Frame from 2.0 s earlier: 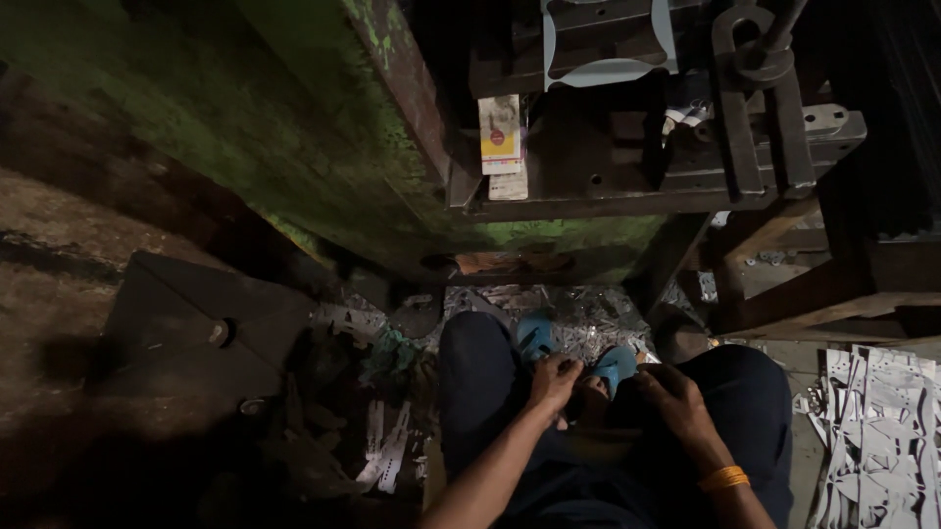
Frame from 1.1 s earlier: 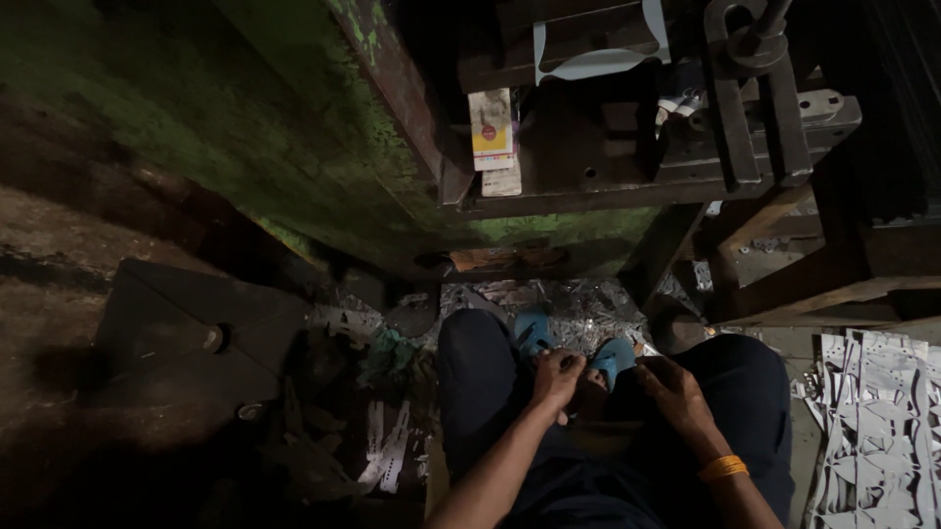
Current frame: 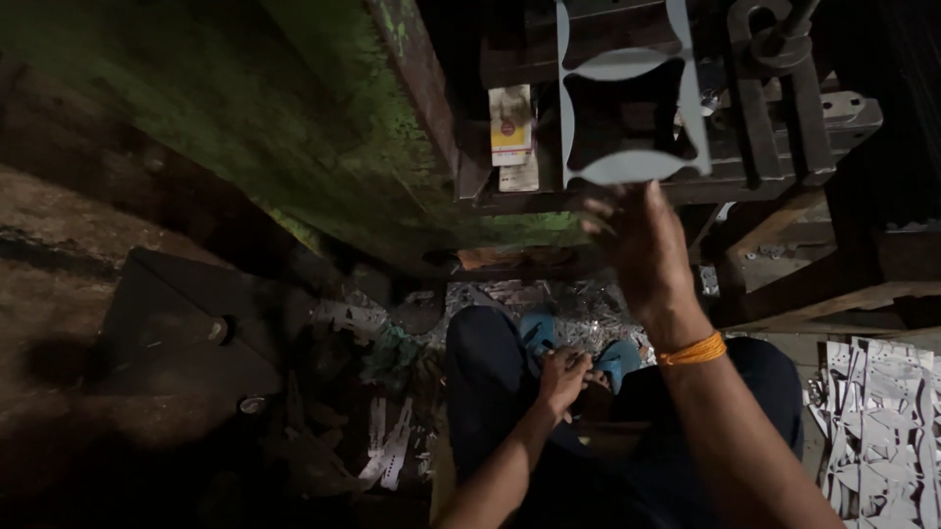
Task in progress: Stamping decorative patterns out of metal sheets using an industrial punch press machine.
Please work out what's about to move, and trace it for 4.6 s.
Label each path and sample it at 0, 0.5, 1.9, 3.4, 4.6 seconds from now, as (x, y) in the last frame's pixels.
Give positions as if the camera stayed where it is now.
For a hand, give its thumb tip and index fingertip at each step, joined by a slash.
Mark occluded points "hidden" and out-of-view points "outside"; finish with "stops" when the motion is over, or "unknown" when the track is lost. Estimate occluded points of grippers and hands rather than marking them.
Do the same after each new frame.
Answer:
punched metal strip: (626, 71) (629, 74) (643, 58) (639, 169) (644, 166)
left hand: (588, 355)/(589, 354) (591, 352)/(593, 351) (594, 354)/(595, 352) (597, 352)/(596, 350) (544, 249)/(584, 265)
right hand: (651, 188)/(619, 172) (646, 160)/(626, 178) (659, 132)/(638, 150) (657, 292)/(622, 298) (661, 290)/(626, 294)

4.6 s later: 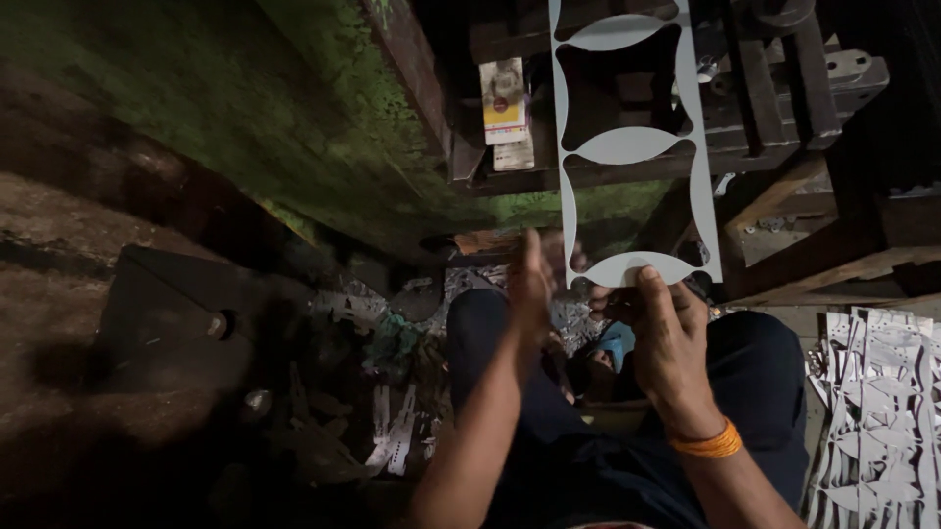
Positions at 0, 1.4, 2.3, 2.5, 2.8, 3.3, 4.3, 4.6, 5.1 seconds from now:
punched metal strip: (628, 144) (627, 185) (623, 178) (629, 162) (645, 149) (769, 216) outside outside outside
left hand: (533, 234)/(573, 249) (570, 304)/(582, 304) (551, 208)/(568, 215) (568, 142)/(582, 145) (584, 156)/(606, 149) (840, 420)/(833, 427) outside outside (904, 449)/(887, 455)
right hand: (649, 270)/(614, 275) (655, 402)/(623, 407) (658, 400)/(626, 401) (662, 400)/(638, 405) (685, 444)/(681, 417) (829, 526)/(795, 503) outside outside outside

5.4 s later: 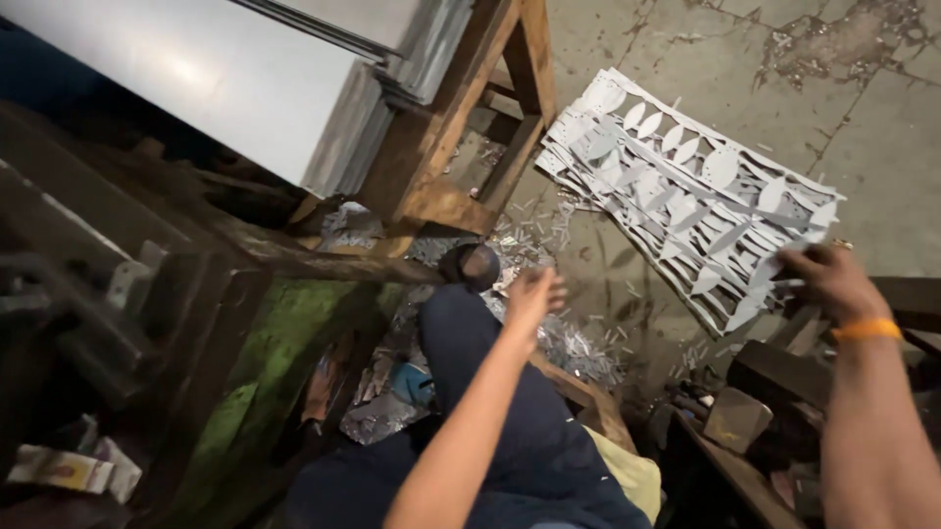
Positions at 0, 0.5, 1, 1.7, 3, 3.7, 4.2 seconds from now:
punched metal strip: (691, 213) (699, 189) (669, 196) hidden hidden hidden hidden
left hand: (550, 271)/(552, 272) (514, 301)/(520, 297) (512, 320)/(513, 310) (420, 391)/(422, 385) (428, 394)/(433, 388) (427, 391)/(431, 383) (433, 383)/(442, 377)
right hand: (787, 250)/(783, 258) (799, 248)/(809, 257) (646, 279)/(654, 277) (439, 355)/(439, 342) (420, 416)/(423, 400) (420, 414)/(424, 394) (419, 411)/(426, 387)

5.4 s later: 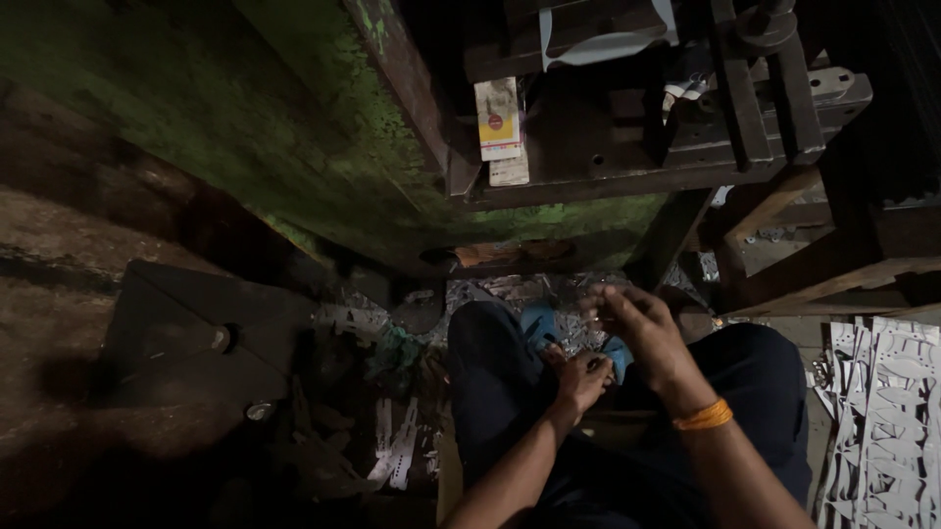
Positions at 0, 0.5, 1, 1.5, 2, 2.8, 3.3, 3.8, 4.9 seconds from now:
punched metal strip: (607, 44) (607, 44) (616, 58) (622, 61) (628, 54) (625, 146) (632, 150) (630, 150) (649, 148)
right hand: (613, 293)/(593, 290) (648, 163)/(610, 168) (628, 143)/(607, 167) (630, 151)/(607, 171) (637, 133)/(615, 156) (640, 272)/(607, 287) (646, 276)/(610, 294) (643, 275)/(608, 290) (677, 304)/(653, 322)

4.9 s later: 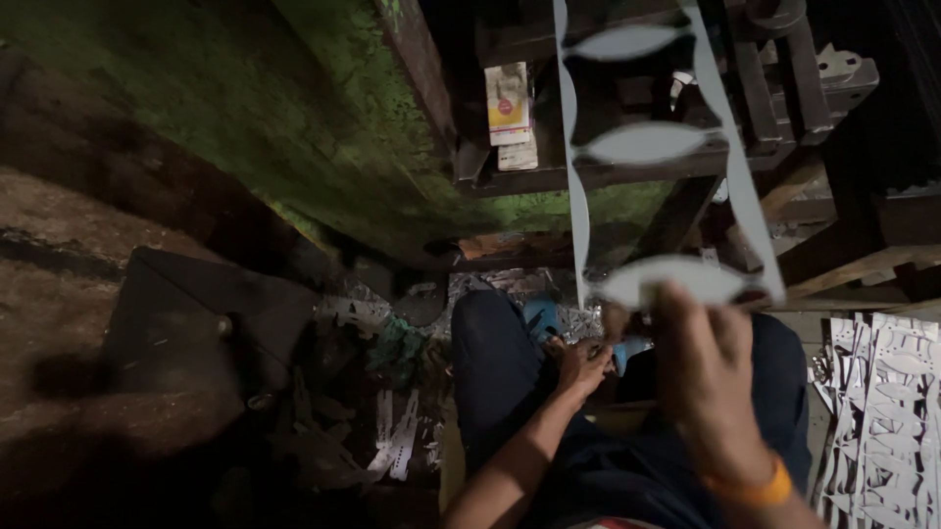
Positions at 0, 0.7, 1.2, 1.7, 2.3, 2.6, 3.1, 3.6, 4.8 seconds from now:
punched metal strip: (647, 144) (634, 174) (632, 177) (632, 175) (630, 174) (653, 169) (793, 306) outside outside
left hand: (613, 346)/(611, 350) (612, 343)/(611, 345) (611, 343)/(610, 344) (595, 319)/(597, 326) (567, 128)/(577, 122) (589, 146)/(604, 133) (888, 477)/(881, 457) outside (816, 418)/(800, 416)
right hand: (673, 297)/(650, 315) (654, 402)/(632, 410) (654, 394)/(619, 413) (651, 399)/(619, 415) (652, 402)/(618, 419) (678, 439)/(665, 437) outside outside outside

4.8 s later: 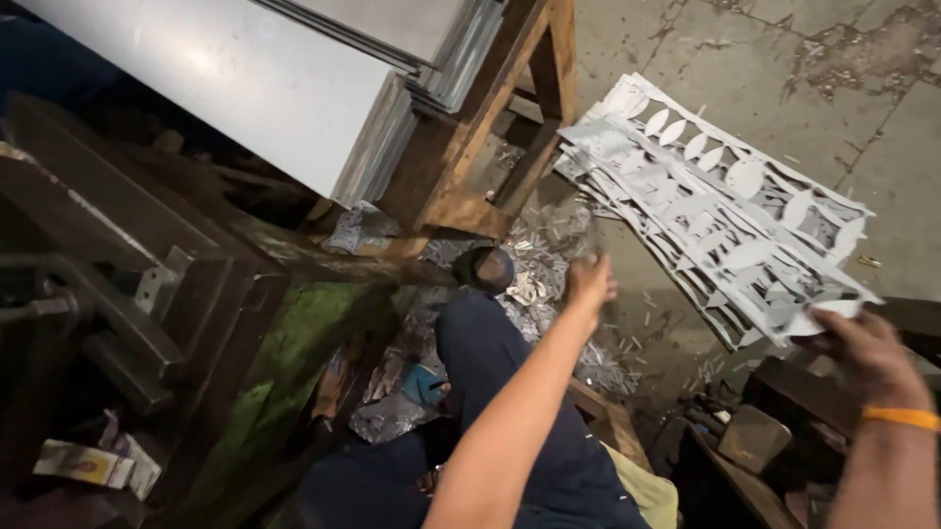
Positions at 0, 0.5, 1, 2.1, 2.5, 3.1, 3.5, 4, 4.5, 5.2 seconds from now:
punched metal strip: (713, 228) (681, 207) (689, 194) hidden hidden hidden hidden hidden hidden hidden
left hand: (608, 256)/(604, 259) (552, 294)/(553, 290) (553, 299)/(551, 292) (445, 427)/(442, 416) (438, 430)/(440, 422) (440, 418)/(441, 412) (437, 420)/(439, 415) (438, 416)/(435, 412) (436, 417)/(436, 411) (435, 401)/(444, 406)
right hand: (821, 309)/(816, 312) (778, 261)/(784, 271) (675, 293)/(672, 295) (432, 462)/(429, 452) (433, 447)/(438, 435) (436, 454)/(435, 439) (427, 450)/(431, 437) (438, 439)/(441, 421) (413, 454)/(421, 439) outside/(103, 525)

